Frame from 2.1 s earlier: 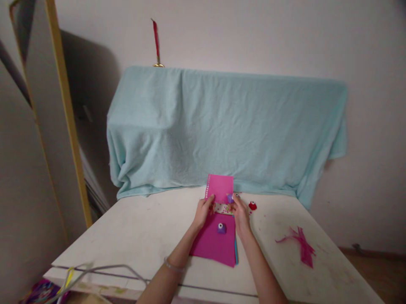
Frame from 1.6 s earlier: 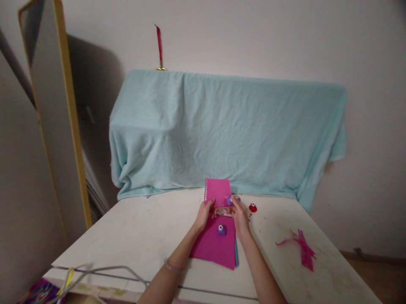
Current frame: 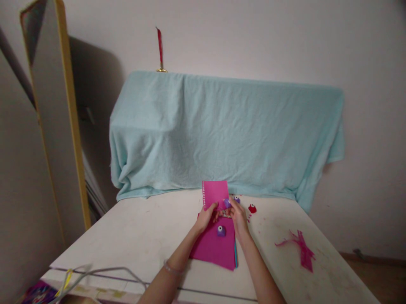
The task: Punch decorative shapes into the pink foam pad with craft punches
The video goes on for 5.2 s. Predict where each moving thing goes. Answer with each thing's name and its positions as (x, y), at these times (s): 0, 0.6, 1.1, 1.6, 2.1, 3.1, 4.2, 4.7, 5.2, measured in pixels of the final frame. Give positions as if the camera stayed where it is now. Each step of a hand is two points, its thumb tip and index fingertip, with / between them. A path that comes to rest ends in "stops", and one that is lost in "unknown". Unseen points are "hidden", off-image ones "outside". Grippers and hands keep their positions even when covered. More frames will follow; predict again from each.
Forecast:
pink perforated sheet: (216, 194) (216, 195) (218, 194) (211, 189) (210, 188) (215, 189) (216, 188) (218, 188) (219, 189)
left hand: (216, 202)/(219, 217) (216, 203)/(219, 217) (219, 203)/(219, 216) (212, 199)/(212, 210) (211, 198)/(212, 209) (217, 201)/(217, 209) (214, 201)/(216, 207) (213, 201)/(216, 202) (213, 202)/(216, 202)

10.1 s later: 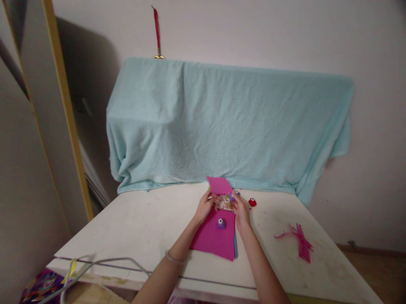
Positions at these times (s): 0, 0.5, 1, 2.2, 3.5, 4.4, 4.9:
pink perforated sheet: (219, 186) (220, 186) (214, 185) (215, 183) (205, 180) stops
purple craft punch: (232, 198) (230, 197) (227, 197) (227, 198) (226, 195) (221, 205) (220, 206)
left hand: (218, 197)/(218, 195) (221, 197)/(221, 195) (218, 195)/(221, 201) (219, 196)/(220, 202) (209, 189)/(214, 198) stops
right hand: (233, 193)/(233, 196) (232, 194)/(231, 195) (229, 194)/(227, 195) (230, 195)/(228, 194) (228, 195)/(226, 191) (220, 203)/(221, 201) (220, 203)/(220, 201)

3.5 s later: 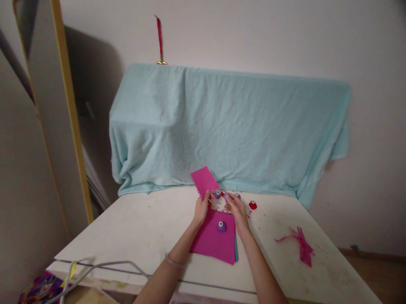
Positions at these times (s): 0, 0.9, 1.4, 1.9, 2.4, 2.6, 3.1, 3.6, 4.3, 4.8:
pink perforated sheet: (205, 182) (202, 181) (202, 181) (204, 181) (204, 182) (204, 181) (205, 180) (202, 180) (192, 181) (202, 182)
purple craft punch: (226, 198) (221, 207) (221, 209) (220, 208) (222, 208) stops
left hand: (209, 192)/(215, 200) (209, 192)/(213, 200) (212, 193)/(214, 200) (212, 193)/(214, 200) (212, 194)/(215, 197) (212, 194)/(215, 197) (214, 193)/(218, 196) (212, 191)/(217, 194) (203, 188)/(206, 192) (209, 191)/(215, 198)
right hand: (228, 197)/(226, 194) (221, 205)/(221, 204) (220, 205)/(220, 204) (217, 211)/(218, 203) (218, 211)/(219, 203) (218, 210)/(219, 203) (223, 207)/(223, 197) (223, 204)/(224, 198) (232, 199)/(232, 196) (231, 198)/(229, 193)

